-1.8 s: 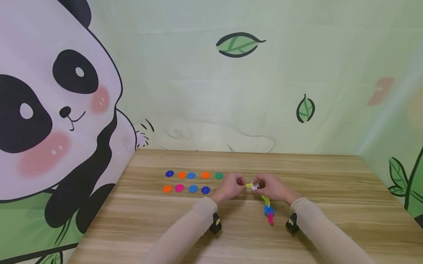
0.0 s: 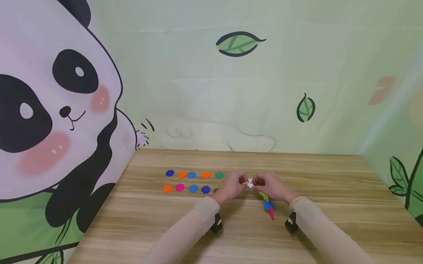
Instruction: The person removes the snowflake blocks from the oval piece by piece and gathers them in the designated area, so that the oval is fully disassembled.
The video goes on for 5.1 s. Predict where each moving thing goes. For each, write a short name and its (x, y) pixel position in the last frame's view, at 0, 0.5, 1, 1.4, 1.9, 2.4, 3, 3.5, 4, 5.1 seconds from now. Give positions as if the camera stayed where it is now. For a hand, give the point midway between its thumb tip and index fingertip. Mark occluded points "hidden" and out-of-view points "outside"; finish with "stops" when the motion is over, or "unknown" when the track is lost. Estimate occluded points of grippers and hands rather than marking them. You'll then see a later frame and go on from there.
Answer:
yellow snowflake block: (245, 183) (244, 183) (241, 181) (234, 178) (231, 176) (230, 177) (241, 189) (243, 192) stops
left hand: (242, 181) (241, 180) (238, 178) (233, 175) (229, 173) (227, 174) (238, 185) (239, 188) (239, 188) (241, 178)

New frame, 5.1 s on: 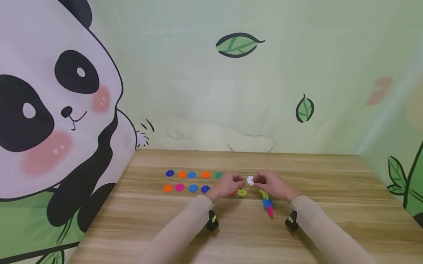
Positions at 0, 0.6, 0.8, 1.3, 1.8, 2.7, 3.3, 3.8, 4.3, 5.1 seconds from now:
white snowflake block: (251, 180) (248, 181) (247, 180) (246, 181) (246, 181) (235, 181) (243, 188) (240, 174) (241, 174) (243, 176)
left hand: (241, 178) (242, 177) (240, 176) (241, 178) (241, 177) (232, 176) (238, 182) (236, 170) (234, 169) (240, 185)

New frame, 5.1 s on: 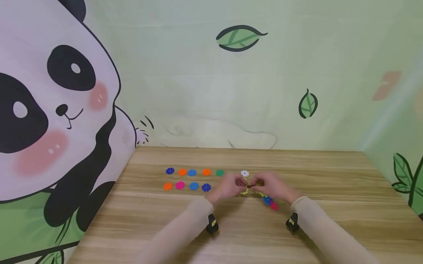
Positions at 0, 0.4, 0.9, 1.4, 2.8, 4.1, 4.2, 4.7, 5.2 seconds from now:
brown snowflake block: (249, 186) (247, 188) (246, 188) (244, 189) (217, 177) hidden hidden (217, 180) (217, 180)
yellow snowflake block: (258, 192) (256, 193) (253, 190) (251, 191) (251, 185) (250, 185) (250, 184) (247, 185) (245, 185)
yellow snowflake block: (263, 196) (261, 196) hidden hidden (255, 188) (254, 187) (254, 187) stops
blue and pink snowflake block chain: (270, 202) (268, 203) (265, 203) (266, 202) (267, 199) (264, 197) (264, 197) (263, 197) (258, 192)
left hand: (241, 183) (241, 185) (237, 185) (241, 187) (215, 174) (231, 178) (234, 179) stops

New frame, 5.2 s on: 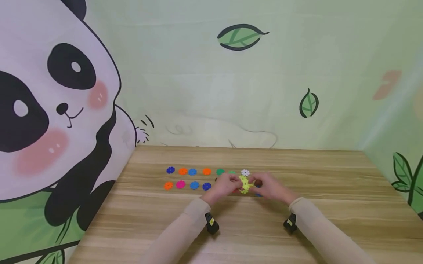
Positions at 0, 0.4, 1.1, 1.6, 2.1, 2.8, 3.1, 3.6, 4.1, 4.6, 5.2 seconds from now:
yellow snowflake block: (245, 184) (245, 184) (245, 183) (243, 184) (238, 181) (234, 196) (232, 200) stops
blue and pink snowflake block chain: (259, 191) (257, 184) (256, 184) (256, 185) (261, 183) (266, 183) (266, 183) (265, 183) (264, 183) (261, 184) (258, 184)
left hand: (238, 180) (239, 179) (238, 180) (237, 181) (234, 180) (231, 190) (230, 194) (229, 194) (227, 191) (234, 187) (240, 185)
right hand: (243, 183) (244, 183) (244, 184) (244, 184) (249, 183) (252, 183) (253, 183) (252, 182) (251, 183) (248, 183) (245, 184)

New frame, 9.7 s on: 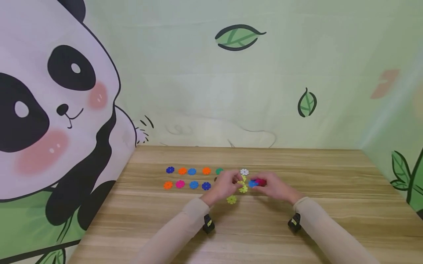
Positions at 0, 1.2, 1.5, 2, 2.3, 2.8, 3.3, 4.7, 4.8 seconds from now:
yellow snowflake block: (241, 183) (242, 194) (243, 199) stops
left hand: (238, 180) (237, 189) (239, 194) (239, 194) (239, 196) (239, 195) (237, 194) (243, 187) (243, 186)
right hand: (245, 179) (248, 180) (249, 180) (249, 180) (250, 180) (250, 180) (250, 180) (247, 188) (246, 188)

